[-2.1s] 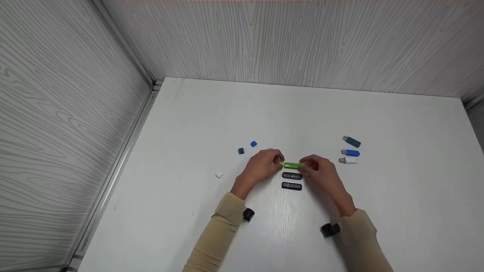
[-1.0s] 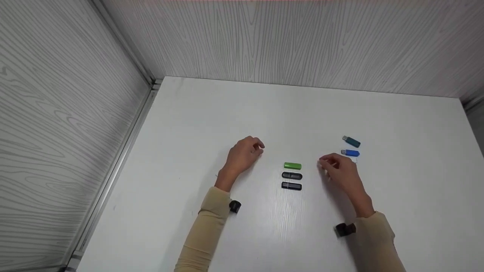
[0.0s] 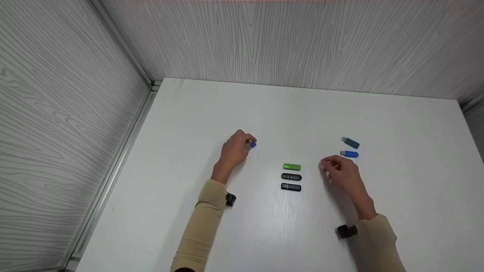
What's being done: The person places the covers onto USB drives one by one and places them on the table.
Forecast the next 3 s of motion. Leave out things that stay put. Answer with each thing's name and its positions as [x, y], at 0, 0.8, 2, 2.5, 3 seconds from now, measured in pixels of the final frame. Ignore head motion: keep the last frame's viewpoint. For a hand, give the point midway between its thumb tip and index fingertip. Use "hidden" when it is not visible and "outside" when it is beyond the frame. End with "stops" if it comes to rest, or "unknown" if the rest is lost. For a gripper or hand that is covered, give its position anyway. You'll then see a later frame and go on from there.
right hand: [318, 159] [327, 157] [355, 150] stops

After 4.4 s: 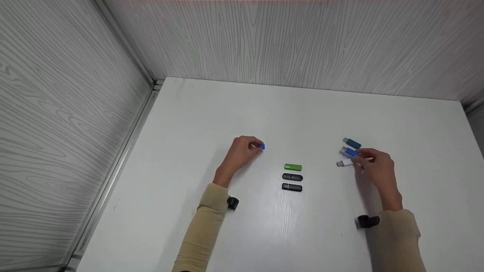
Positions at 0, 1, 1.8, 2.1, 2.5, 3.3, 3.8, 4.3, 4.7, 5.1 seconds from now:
blue USB cap: [262, 147] [271, 150] [279, 151] [283, 153] [285, 153] [288, 155] stops
blue USB drive: [350, 152] [325, 153] [310, 156] [307, 156] [305, 155] [300, 156] stops
left hand: [259, 143] [269, 146] [277, 148] [281, 150] [282, 149] [285, 151] stops
right hand: [352, 150] [327, 151] [312, 154] [310, 153] [308, 152] [302, 153] stops

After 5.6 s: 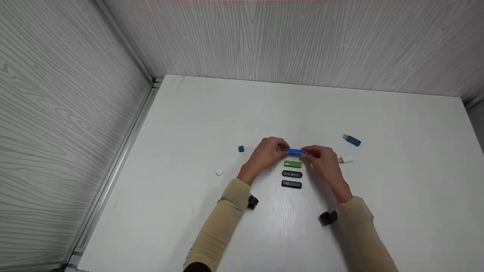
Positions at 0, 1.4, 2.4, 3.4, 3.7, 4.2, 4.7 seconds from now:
left hand: [285, 147] [281, 148] [253, 140] [238, 139] [238, 143] stops
right hand: [300, 148] [299, 149] [329, 136] [353, 136] stops

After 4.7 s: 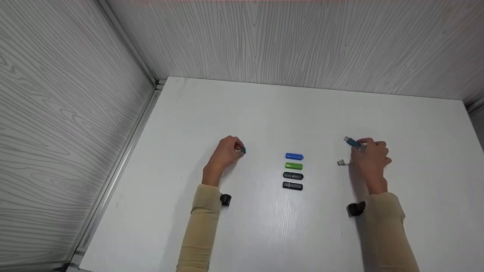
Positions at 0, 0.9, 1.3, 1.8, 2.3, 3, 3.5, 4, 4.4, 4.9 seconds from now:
teal USB cap: [243, 150] [248, 146] [250, 144] [259, 144] [266, 146] [279, 151] [283, 153] [286, 154] stops
teal USB drive: [353, 143] [344, 141] [331, 143] [319, 147] [313, 150] [304, 153] [302, 155] [299, 156] stops
left hand: [240, 147] [245, 144] [247, 142] [257, 142] [263, 144] [276, 148] [279, 150] [283, 153] stops
right hand: [354, 141] [345, 140] [331, 142] [320, 146] [315, 148] [306, 152] [303, 153] [300, 154] stops

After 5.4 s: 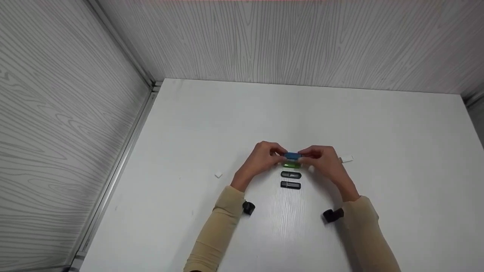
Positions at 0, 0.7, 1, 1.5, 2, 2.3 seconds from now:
left hand: [284, 153] [284, 146] [284, 144] stops
right hand: [294, 153] [298, 146] stops

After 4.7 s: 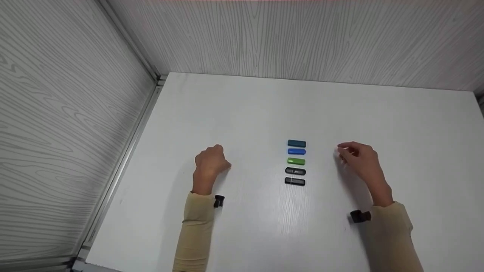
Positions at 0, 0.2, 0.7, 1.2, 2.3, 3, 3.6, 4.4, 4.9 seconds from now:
white USB cap: hidden hidden hidden hidden [223, 166] [228, 159] [232, 154] [247, 155] [261, 158]
white USB drive: [350, 156] [350, 156] [350, 156] [350, 156] [350, 156] [349, 156] [343, 156] [335, 158] [325, 158]
left hand: [221, 158] [221, 162] [218, 165] [218, 167] [218, 163] [224, 157] [229, 152] [243, 152] [257, 156]
right hand: [335, 145] [340, 144] [356, 144] [358, 144] [355, 153] [350, 156] [343, 154] [337, 156] [327, 157]

